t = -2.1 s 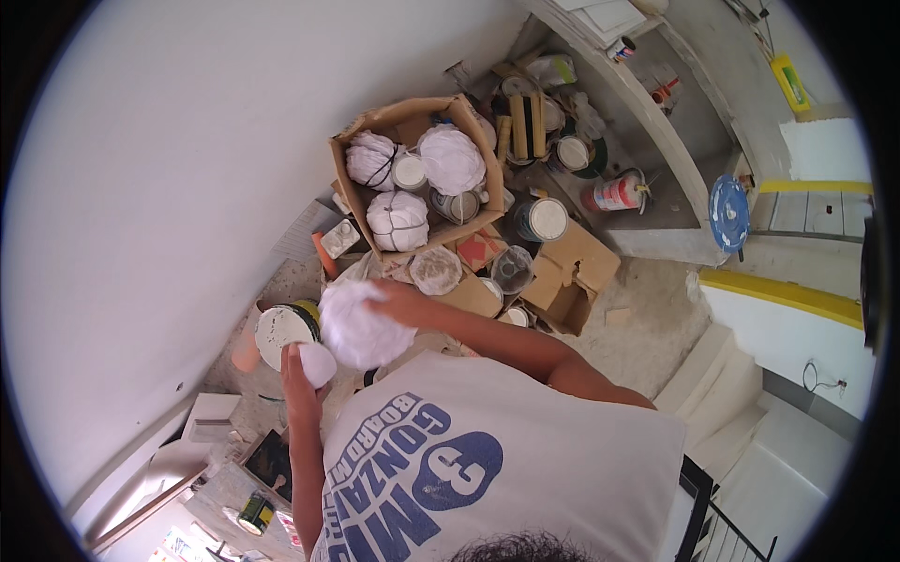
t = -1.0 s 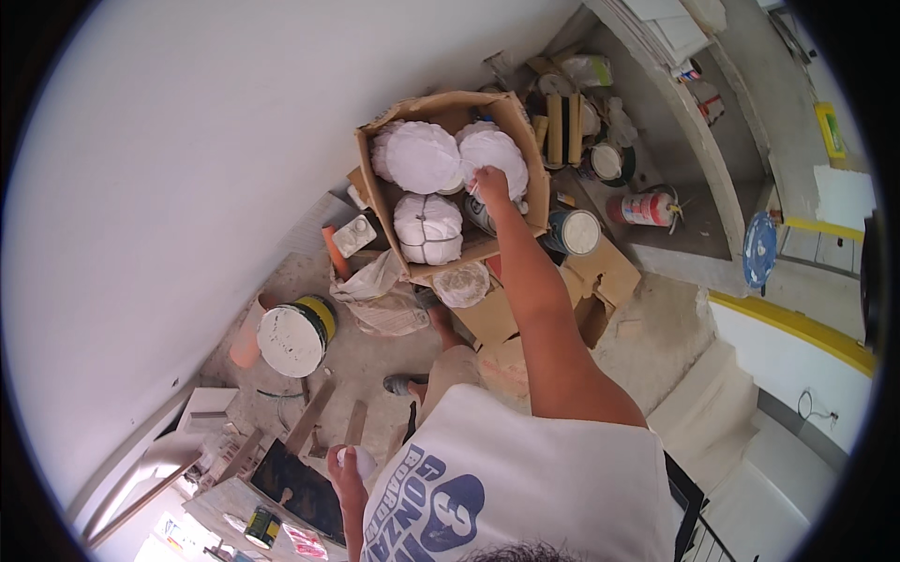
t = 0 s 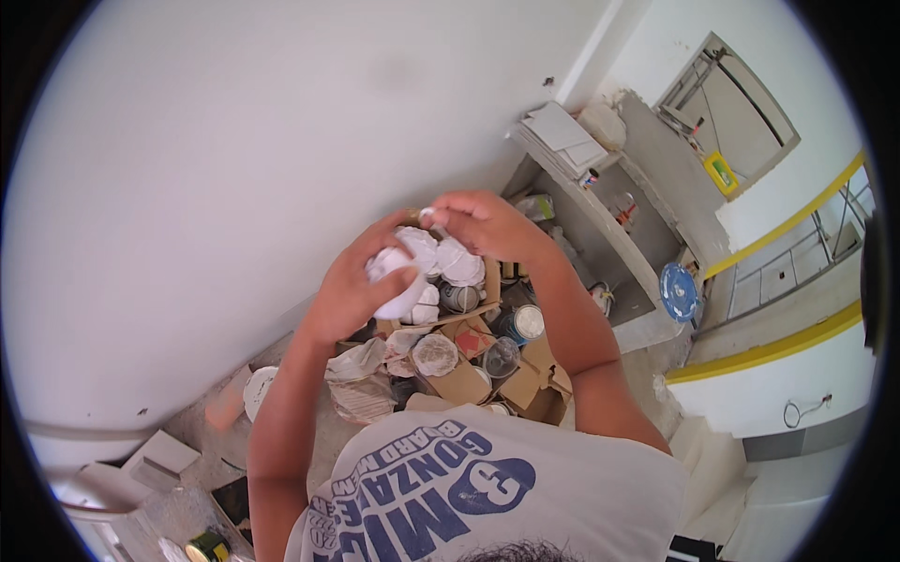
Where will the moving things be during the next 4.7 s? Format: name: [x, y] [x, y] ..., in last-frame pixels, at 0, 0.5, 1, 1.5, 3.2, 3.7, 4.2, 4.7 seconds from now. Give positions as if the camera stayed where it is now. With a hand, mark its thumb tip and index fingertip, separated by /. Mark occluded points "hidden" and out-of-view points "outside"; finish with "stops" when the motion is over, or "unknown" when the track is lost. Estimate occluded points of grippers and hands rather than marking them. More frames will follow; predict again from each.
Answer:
small white cloth ball: [397, 284] [168, 467] [229, 543] outside outside outside outside outside
white cloth string: [426, 214] [262, 395] [274, 480] hidden outside outside outside outside
left hand: [410, 273]/[402, 256] [157, 457]/[164, 443] [229, 541]/[227, 529] outside outside outside outside outside
right hand: [437, 212]/[433, 226] [376, 313]/[385, 307] [352, 384]/[360, 374] [318, 547]/[304, 539] outside outside outside outside

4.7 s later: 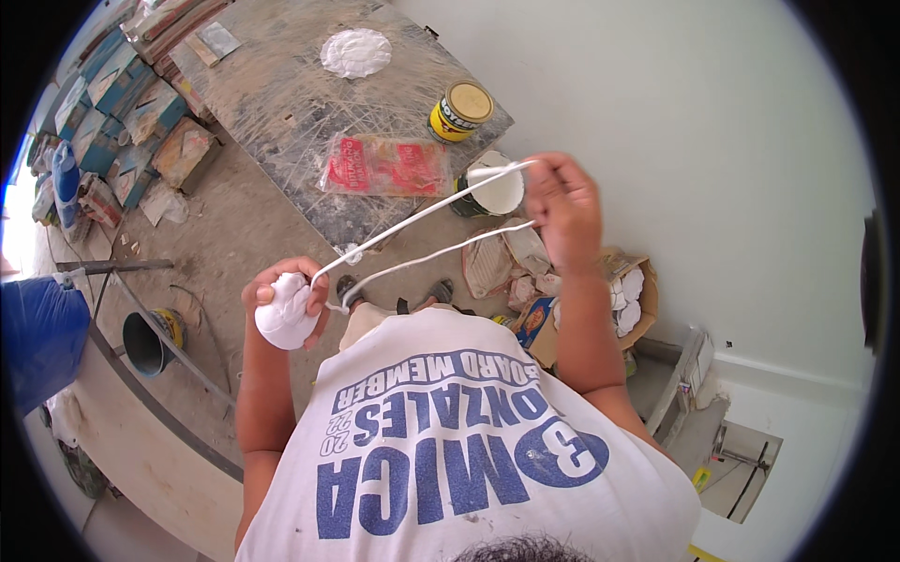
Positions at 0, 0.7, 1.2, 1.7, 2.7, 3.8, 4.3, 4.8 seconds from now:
small white cloth ball: [287, 312] [326, 294] [397, 277] [395, 242] [400, 248] [408, 261] [396, 256] hidden
white cloth string: [419, 232] [408, 253] [427, 236] [440, 235] [436, 240] [437, 260] [414, 240] [429, 242]
left hand: [257, 287]/[314, 278] [291, 266]/[355, 235] [406, 260]/[410, 244] [431, 256]/[432, 238] [425, 263]/[430, 247] [425, 276]/[430, 264] [411, 269]/[418, 257] [424, 269]/[426, 262]
right hand: [538, 165]/[526, 167] [455, 233]/[450, 237] [458, 238]/[446, 238] [448, 266]/[449, 260] [449, 256]/[449, 244] [446, 273]/[446, 274] [424, 275]/[427, 275] [429, 277]/[428, 278]

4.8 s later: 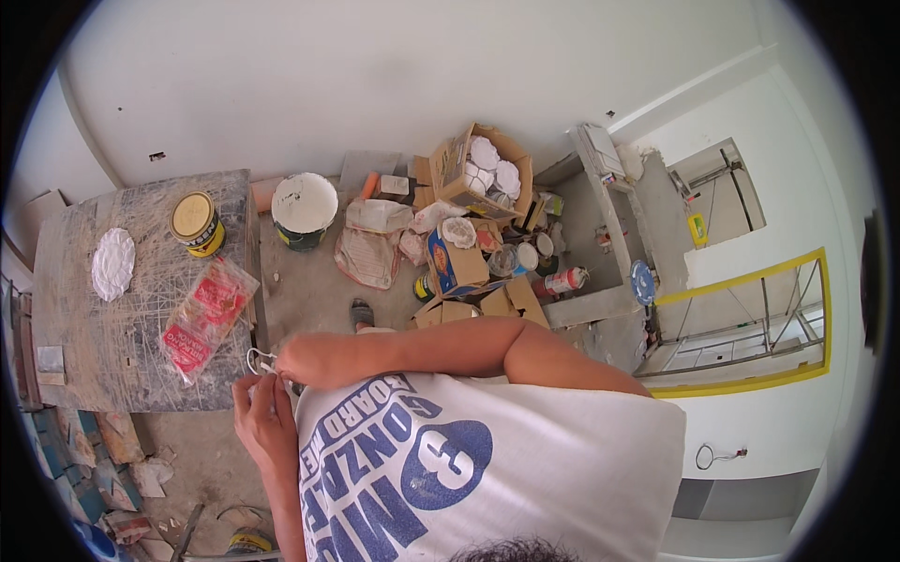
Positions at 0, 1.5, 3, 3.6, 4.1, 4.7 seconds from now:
small white cloth ball: hidden [366, 268] [489, 135] [493, 134] [496, 131] [493, 125]
white cloth string: [262, 361] [374, 248] [493, 142] [489, 132] [497, 127] [494, 118]
left hand: [277, 385]/[273, 379] [375, 261]/[373, 253] [496, 143]/[496, 141] [496, 134]/[494, 132] [497, 130]/[497, 129] [494, 119]/[488, 120]
right hand: [290, 381]/[293, 378] [386, 258]/[386, 262] [497, 153]/[498, 153] [493, 141]/[493, 141] [506, 133]/[503, 129] [500, 124]/[494, 115]

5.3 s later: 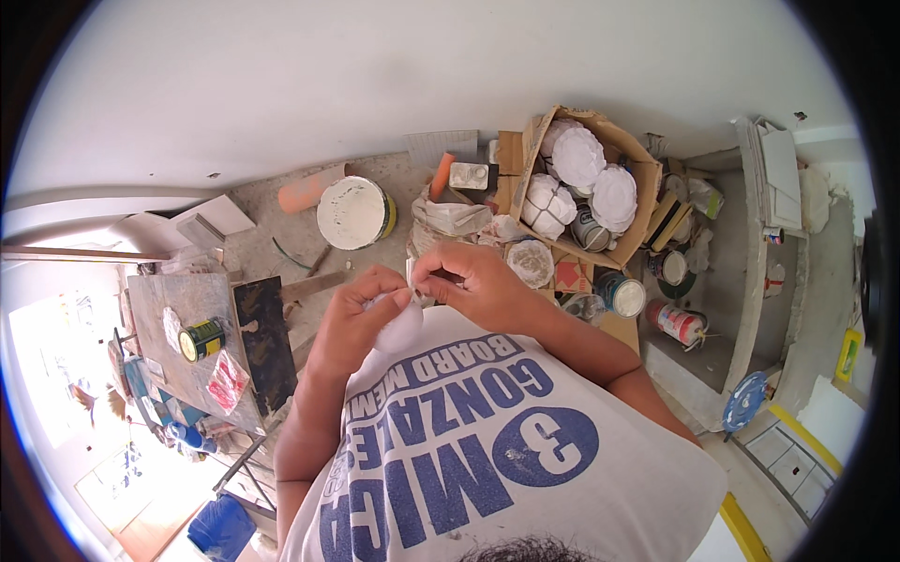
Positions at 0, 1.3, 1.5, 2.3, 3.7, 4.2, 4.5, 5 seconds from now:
small white cloth ball: [398, 325] [447, 537] [405, 557] outside [368, 318] [366, 328] [364, 318] [362, 300]
white cloth string: [411, 275] [433, 433] [407, 450] [360, 444] [415, 271] [403, 288] [402, 304] [410, 302]
left hand: [406, 295]/[412, 299] outside outside outside [391, 305]/[395, 299] [392, 306]/[393, 292] [390, 325]/[392, 311] [401, 326]/[403, 314]
right hand: [421, 291]/[418, 278] outside outside outside [433, 275]/[430, 267] [416, 290]/[404, 282] [411, 309]/[400, 299] [418, 312]/[415, 308]

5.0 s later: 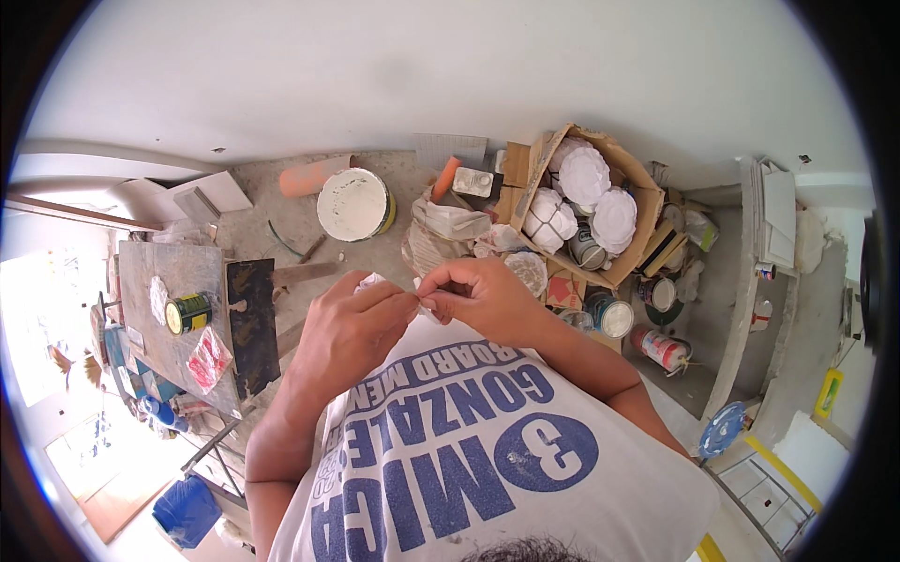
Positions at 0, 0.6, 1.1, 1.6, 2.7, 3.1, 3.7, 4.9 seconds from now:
small white cloth ball: [371, 284] [363, 281] [375, 285] [377, 287] outside hidden hidden hidden
white cloth string: [419, 292] [415, 273] [418, 282] [412, 271] [525, 466] [550, 427] [495, 372] hidden
left hand: [407, 315]/[412, 303] [395, 307]/[398, 300] [409, 310]/[407, 309] [406, 294]/[408, 286] outside outside outside unknown
right hand: [425, 303]/[422, 299] [427, 308]/[419, 291] [429, 311]/[436, 305] [420, 296]/[421, 292] [484, 306]/[475, 294] [502, 281]/[493, 269] [509, 249]/[499, 236] [502, 225]/[493, 215]

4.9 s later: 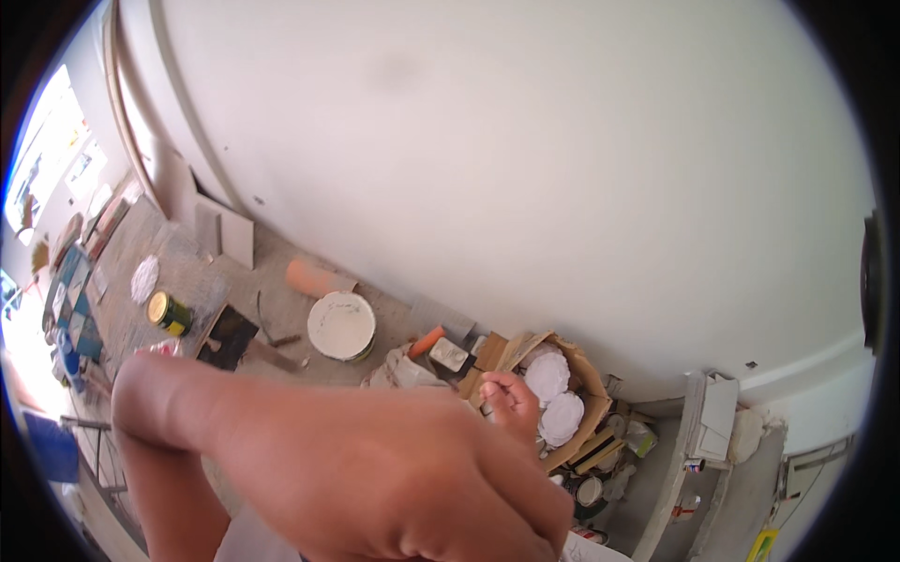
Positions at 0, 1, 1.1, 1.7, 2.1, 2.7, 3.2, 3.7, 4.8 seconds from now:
small white cloth ball: hidden [402, 403] [395, 404] [285, 404] [276, 398] [264, 389] [262, 390] [248, 424] [204, 486]
white cloth string: hidden [446, 383] [445, 386] [317, 373] [291, 385] [275, 394] [285, 397] [273, 402] hidden
left hand: outside [437, 396]/[451, 394] [424, 376]/[438, 380] [307, 383]/[315, 398] [275, 386]/[281, 379] [255, 414]/[261, 411] [257, 412]/[255, 410] [248, 405]/[262, 403] [184, 471]/[204, 471]
right hand: [488, 387]/[483, 379] [512, 389]/[518, 380] [499, 393]/[509, 385] [324, 397]/[322, 387] [302, 399]/[303, 395] [276, 426]/[284, 423] [276, 426]/[283, 427] [298, 416]/[298, 412] [204, 508]/[188, 471]

